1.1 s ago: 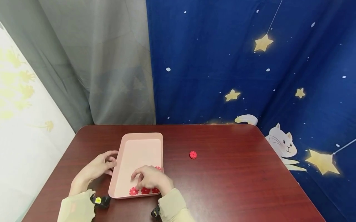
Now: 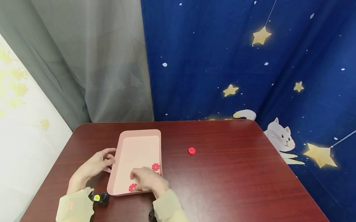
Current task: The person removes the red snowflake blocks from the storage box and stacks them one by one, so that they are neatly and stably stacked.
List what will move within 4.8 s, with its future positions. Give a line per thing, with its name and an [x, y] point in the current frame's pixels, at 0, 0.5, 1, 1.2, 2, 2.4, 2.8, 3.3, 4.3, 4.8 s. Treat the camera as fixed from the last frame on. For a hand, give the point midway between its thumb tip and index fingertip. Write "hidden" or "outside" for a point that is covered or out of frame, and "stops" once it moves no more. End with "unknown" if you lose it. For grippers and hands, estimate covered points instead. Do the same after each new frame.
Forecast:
red snowflake block: [133, 187] [136, 182] [138, 179] [139, 178] [171, 153] [187, 146] [195, 147] [192, 150] stops
right hand: [130, 186] [133, 184] [135, 182] [134, 181] [169, 156] [186, 148] [194, 149] [192, 152] [189, 150] [171, 152]

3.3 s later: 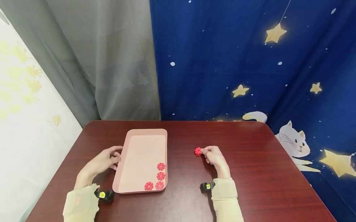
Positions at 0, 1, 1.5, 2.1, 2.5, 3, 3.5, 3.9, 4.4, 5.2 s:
red snowflake block: [149, 186] [149, 186] [149, 186] [149, 186] [149, 186] [150, 183] [150, 176] [159, 164] [191, 146] [199, 150]
right hand: [198, 153] [195, 151] [177, 152] [151, 169] [145, 185] [147, 185] [150, 177] [159, 166] [190, 149] [198, 153]

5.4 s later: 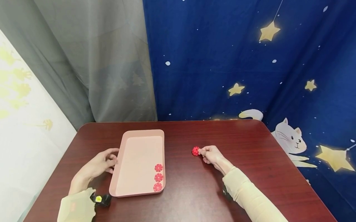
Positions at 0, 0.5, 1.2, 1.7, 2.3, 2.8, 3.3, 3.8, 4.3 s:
red snowflake block: [159, 168] [159, 168] [159, 168] [159, 168] [158, 168] [157, 166] [155, 154] [176, 140] [197, 141]
right hand: [196, 154] [196, 153] [173, 148] [153, 160] [153, 168] [153, 169] [149, 157] [170, 140] [193, 141]

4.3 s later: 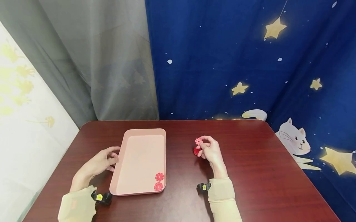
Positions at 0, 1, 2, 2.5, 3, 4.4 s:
red snowflake block: [199, 141] [196, 150] stops
red snowflake block: [160, 177] [160, 177] [160, 177] [160, 177] [158, 178] [150, 171]
right hand: [194, 141] [196, 148] [174, 148] [152, 161] [149, 185] [145, 175]

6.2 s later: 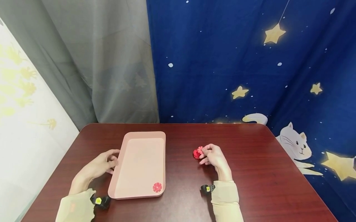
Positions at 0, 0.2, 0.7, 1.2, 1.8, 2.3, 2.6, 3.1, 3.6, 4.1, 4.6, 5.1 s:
red snowflake block: [157, 187] [157, 187] [157, 187] [157, 187] [157, 187] [157, 187] [157, 187] [158, 188] [157, 182] [152, 170] [157, 153] [178, 141]
right hand: [199, 151] [197, 152] [195, 155] [199, 150] [189, 155] [178, 161] [163, 166] [151, 185] [153, 184] [148, 170] [156, 152] [177, 140]

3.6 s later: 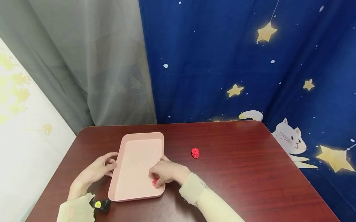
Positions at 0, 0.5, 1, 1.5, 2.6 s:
red snowflake block: [156, 183] [151, 171] [155, 154] [177, 142] hidden
right hand: [152, 185] [147, 171] [154, 153] [175, 141] unknown

